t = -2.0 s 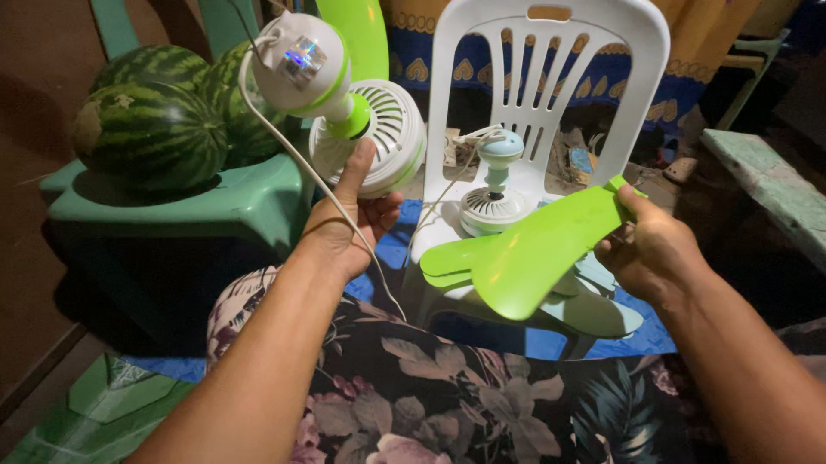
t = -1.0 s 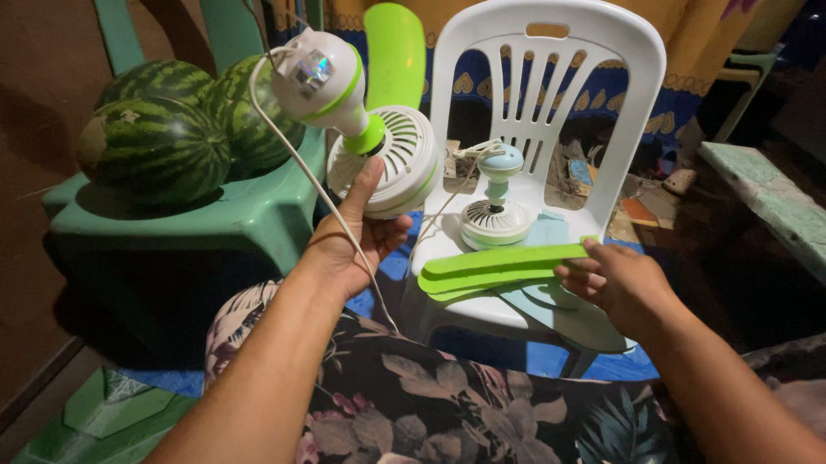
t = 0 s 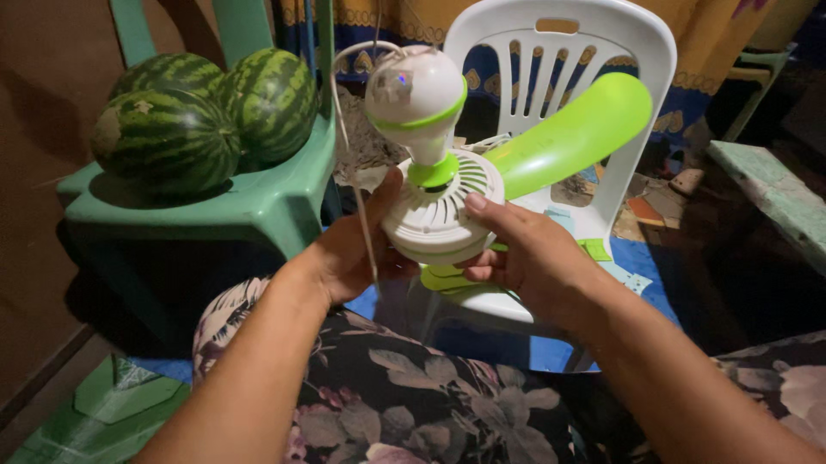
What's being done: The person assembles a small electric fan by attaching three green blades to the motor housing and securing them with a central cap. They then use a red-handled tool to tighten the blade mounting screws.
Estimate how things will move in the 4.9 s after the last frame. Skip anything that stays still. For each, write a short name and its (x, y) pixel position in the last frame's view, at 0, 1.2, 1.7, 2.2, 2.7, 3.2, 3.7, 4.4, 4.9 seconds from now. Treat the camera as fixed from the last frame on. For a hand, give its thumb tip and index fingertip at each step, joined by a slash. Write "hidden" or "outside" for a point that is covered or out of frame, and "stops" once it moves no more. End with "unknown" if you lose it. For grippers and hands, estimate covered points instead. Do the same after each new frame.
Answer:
white and green fan motor housing: (436, 191) (415, 178) (403, 186) (414, 167) (406, 159) (421, 171) (425, 170) (435, 172) (434, 173)
green fan blade: (570, 137) (545, 285) (517, 308) (515, 323) (501, 320) (495, 352) (483, 350) (494, 358) (488, 358)
left hand: (389, 179)/(428, 221) (381, 178)/(405, 182) (379, 186)/(404, 193) (413, 178)/(428, 182) (403, 173)/(422, 186) (419, 177)/(444, 184) (428, 182)/(449, 190) (440, 183)/(465, 192) (437, 188)/(451, 194)
right hand: (474, 198)/(454, 217) (475, 189)/(483, 181) (444, 225)/(452, 248) (435, 225)/(439, 244) (424, 217)/(430, 241) (432, 226)/(437, 244) (431, 231)/(432, 248) (440, 230)/(441, 254) (439, 237)/(443, 257)

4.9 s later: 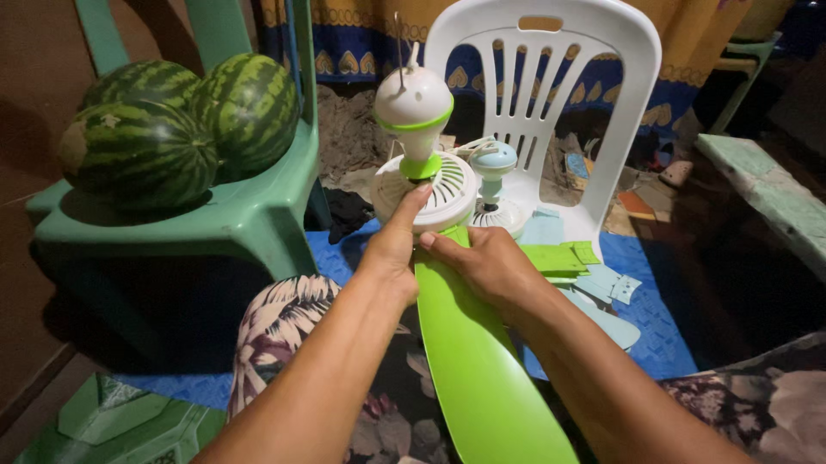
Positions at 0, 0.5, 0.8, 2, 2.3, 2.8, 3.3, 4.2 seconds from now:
white and green fan motor housing: (421, 175) (424, 178) (426, 179) (447, 176) (486, 152) (453, 157) (429, 195) (424, 188)
green fan blade: (480, 361) (481, 358) (473, 362) (512, 376) (512, 383) (510, 366) (479, 376) (533, 372)
left hand: (424, 190)/(439, 195) (425, 192)/(434, 200) (428, 195)/(443, 199) (456, 192)/(448, 191) (495, 178)/(480, 168) (464, 172)/(470, 175) (437, 208)/(455, 213) (414, 189)/(433, 190)
right hand: (427, 240)/(432, 260) (427, 239)/(427, 257) (429, 244)/(428, 255) (460, 245)/(450, 269) (488, 232)/(464, 259) (461, 227)/(453, 251) (442, 261)/(437, 274) (447, 251)/(440, 279)

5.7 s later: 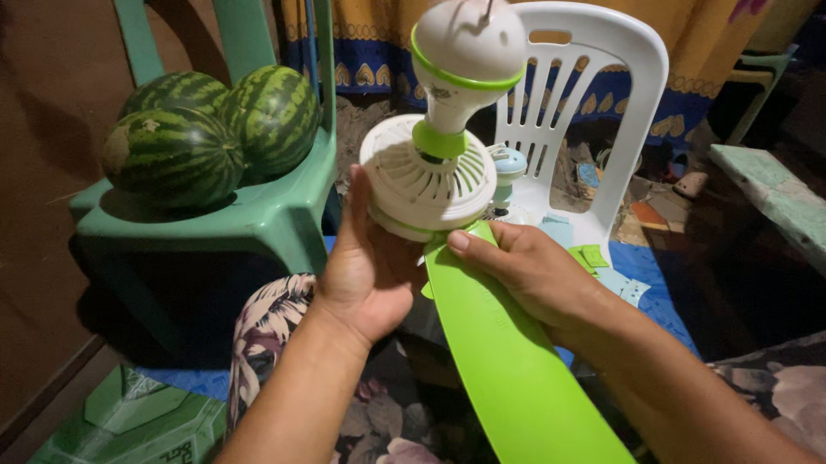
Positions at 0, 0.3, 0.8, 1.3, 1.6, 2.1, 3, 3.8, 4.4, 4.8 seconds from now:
white and green fan motor housing: (435, 157) (449, 144) (451, 141) (410, 208) (406, 198) (413, 196) (420, 241) (421, 246) (437, 238) (450, 201)
green fan blade: (508, 358) (501, 351) (503, 351) (500, 378) (511, 377) (523, 368) (489, 400) (462, 396) (496, 391) (520, 362)
left hand: (346, 174)/(418, 164) (352, 163)/(426, 151) (354, 166)/(430, 151) (415, 228)/(432, 232) (405, 203)/(433, 215) (404, 195)/(444, 222) (426, 253)/(445, 260) (423, 259)/(439, 263) (404, 243)/(448, 259) (390, 193)/(435, 199)
right hand: (455, 236)/(444, 259) (462, 230)/(445, 246) (461, 232)/(445, 246) (431, 268)/(441, 294) (422, 249)/(426, 279) (429, 250)/(433, 278) (433, 296)/(447, 333) (429, 307)/(426, 322) (445, 294)/(434, 316) (461, 254)/(434, 294)

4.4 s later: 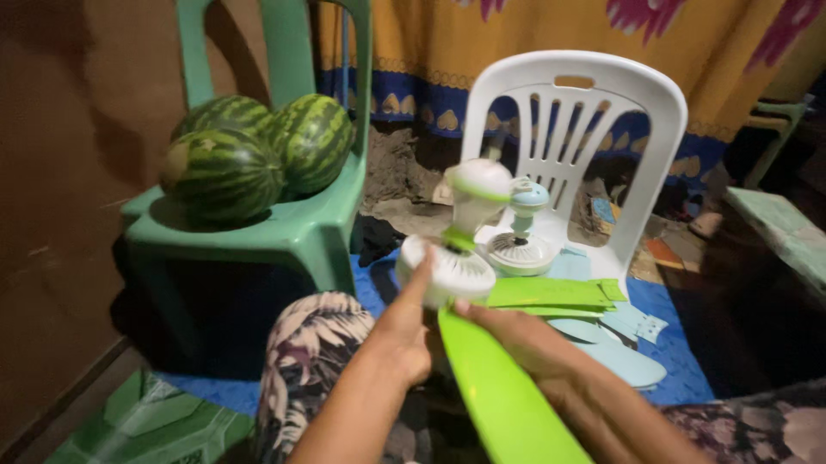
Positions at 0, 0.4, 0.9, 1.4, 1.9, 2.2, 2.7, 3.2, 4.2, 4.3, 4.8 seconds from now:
white and green fan motor housing: (454, 253) (470, 219) (455, 198) (450, 198) (449, 212) (448, 213) (436, 194) (447, 216) (435, 245) (434, 251) (427, 263)
green fan blade: (501, 397) (526, 368) (513, 356) (515, 360) (535, 362) (518, 368) (556, 346) (521, 385) (499, 394) (480, 393) (464, 394)
left hand: (425, 254)/(463, 272) (419, 207)/(456, 217) (428, 175)/(444, 182) (432, 164)/(405, 178) (429, 180)/(445, 188) (425, 184)/(432, 196) (380, 185)/(417, 188) (372, 244)/(426, 243) (450, 251)/(452, 264) (446, 262)/(450, 268) (440, 266)/(448, 277)
right hand: (459, 304)/(447, 324) (477, 266)/(450, 301) (480, 263)/(466, 279) (472, 250)/(468, 277) (480, 262)/(476, 287) (475, 265)/(469, 292) (508, 222)/(464, 277) (452, 273)/(455, 297) (446, 301)/(456, 321) (440, 309)/(444, 329) (428, 319)/(434, 338)

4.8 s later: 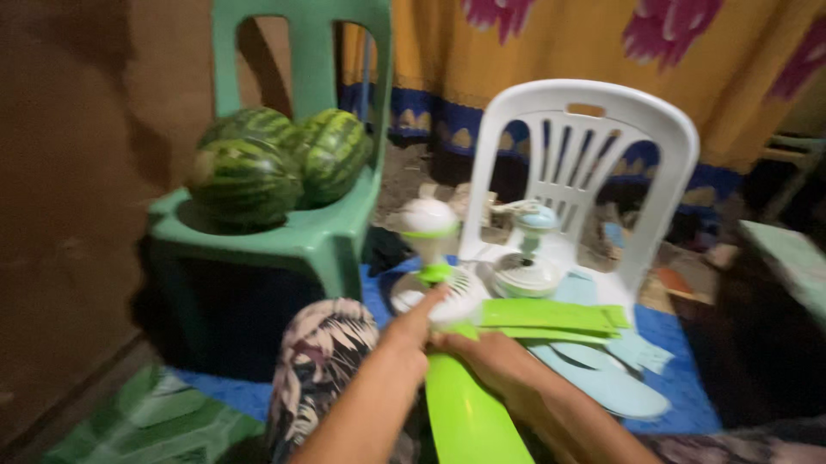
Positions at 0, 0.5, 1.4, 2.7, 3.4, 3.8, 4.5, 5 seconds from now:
white and green fan motor housing: (435, 281) (439, 273) (448, 235) (476, 236) (464, 240) (473, 245) (487, 248) (471, 245)
green fan blade: (467, 415) (466, 410) (503, 394) (530, 421) (508, 420) (503, 420) stops
left hand: (448, 285)/(455, 295) (447, 281)/(450, 287) (454, 249)/(427, 241) (495, 252)/(451, 238) (490, 249)/(442, 238) (491, 251)/(461, 227) (507, 252)/(473, 234) (485, 247)/(454, 235)
right hand: (434, 338)/(439, 357) (435, 330)/(437, 349) (455, 298)/(458, 326) (470, 303)/(477, 333) (463, 309)/(465, 341) (470, 316)/(473, 347) (476, 322)/(478, 349) (467, 317)/(469, 341)

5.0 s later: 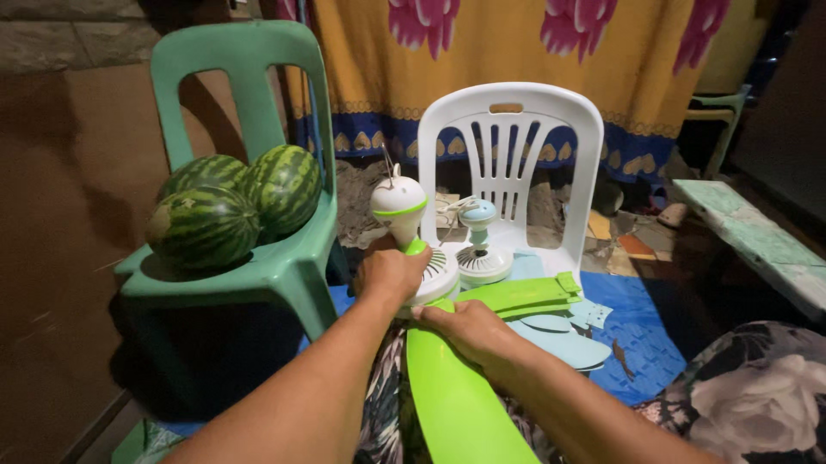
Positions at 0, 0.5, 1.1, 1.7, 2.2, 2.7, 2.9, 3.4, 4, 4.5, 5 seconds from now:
white and green fan motor housing: (417, 250) (435, 259) (411, 253) (425, 248) (429, 228) (426, 229) (410, 217) (406, 209) (403, 233) (407, 247) (410, 259)
green fan blade: (460, 402) (455, 413) (445, 406) (482, 401) (506, 362) (529, 361) (524, 348) (520, 337) (512, 363) (519, 386) (519, 393)
left hand: (428, 249)/(402, 244) (446, 255)/(419, 247) (423, 252)/(398, 248) (441, 243)/(408, 218) (383, 220)/(405, 220) (360, 231)/(409, 220) (336, 213)/(400, 194) (329, 206)/(400, 189) (334, 223)/(390, 213) (344, 252)/(404, 242) (365, 247)/(407, 244)
right hand: (417, 314)/(424, 336) (432, 319)/(433, 334) (407, 318)/(418, 344) (433, 307)/(443, 336) (451, 263)/(463, 311) (461, 279)/(449, 305) (452, 297)/(432, 292) (447, 289)/(432, 287) (454, 280)/(431, 318) (430, 312)/(432, 319) (422, 328)/(441, 315)

